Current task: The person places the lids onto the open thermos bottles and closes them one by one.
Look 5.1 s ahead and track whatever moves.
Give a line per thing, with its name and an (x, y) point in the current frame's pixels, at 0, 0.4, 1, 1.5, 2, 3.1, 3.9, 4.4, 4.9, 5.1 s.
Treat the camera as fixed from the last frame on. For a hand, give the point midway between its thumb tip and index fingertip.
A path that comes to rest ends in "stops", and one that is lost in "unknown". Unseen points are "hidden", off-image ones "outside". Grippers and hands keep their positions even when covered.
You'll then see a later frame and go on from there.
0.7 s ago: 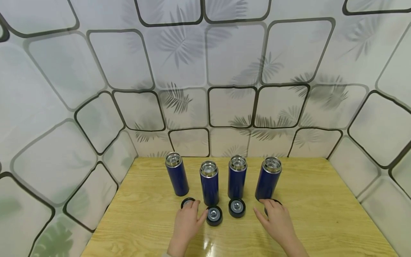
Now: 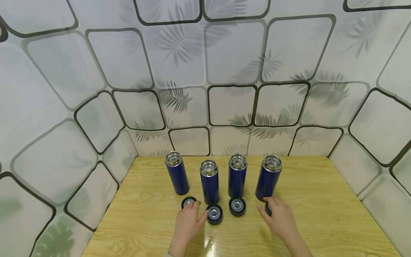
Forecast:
blue thermos lid: (270, 208) (271, 206) (273, 206) (273, 207) (274, 207) (276, 206) (282, 205) (287, 207) (292, 209) (292, 210)
left hand: (204, 207) (204, 207) (204, 208) (204, 209) (205, 212) (215, 205) (243, 187) (257, 183) (261, 178) (262, 176)
right hand: (260, 202) (264, 202) (269, 203) (272, 206) (273, 207) (275, 206) (282, 205) (288, 207) (292, 210) (291, 210)

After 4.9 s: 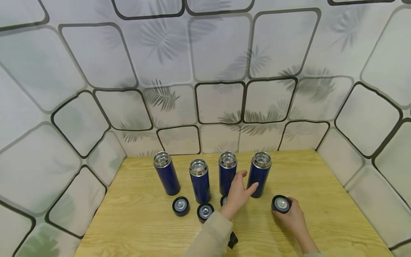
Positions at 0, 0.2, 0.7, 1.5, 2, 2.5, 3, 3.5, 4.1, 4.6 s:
blue thermos lid: (281, 205) (281, 206) (282, 208) (286, 205) (288, 203) (288, 201) (288, 198) (289, 197) (289, 193) (290, 190)
blue thermos bottle: (259, 175) (259, 175) (259, 175) (259, 176) (259, 175) (258, 180) (256, 186) (256, 193) (256, 197) (256, 197)
left hand: (252, 175) (252, 173) (255, 172) (260, 165) (262, 164) (262, 169) (260, 176) (260, 182) (259, 187) (259, 187)
right hand: (282, 205) (282, 205) (282, 206) (285, 203) (287, 202) (288, 201) (288, 197) (289, 195) (289, 191) (292, 191)

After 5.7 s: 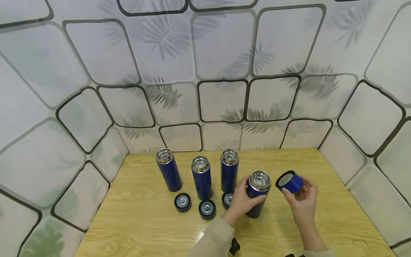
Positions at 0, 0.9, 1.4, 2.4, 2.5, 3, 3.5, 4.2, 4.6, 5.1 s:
blue thermos lid: (290, 182) (287, 179) (284, 177) (270, 172) (269, 172) (264, 174) (262, 177) stops
right hand: (292, 182) (288, 179) (285, 175) (272, 171) (270, 170) (263, 171) (259, 174) stops

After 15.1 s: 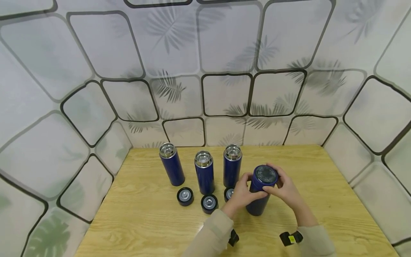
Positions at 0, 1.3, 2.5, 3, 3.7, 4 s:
left hand: (262, 183) (265, 184) (264, 188) (262, 188) (256, 191) (254, 192)

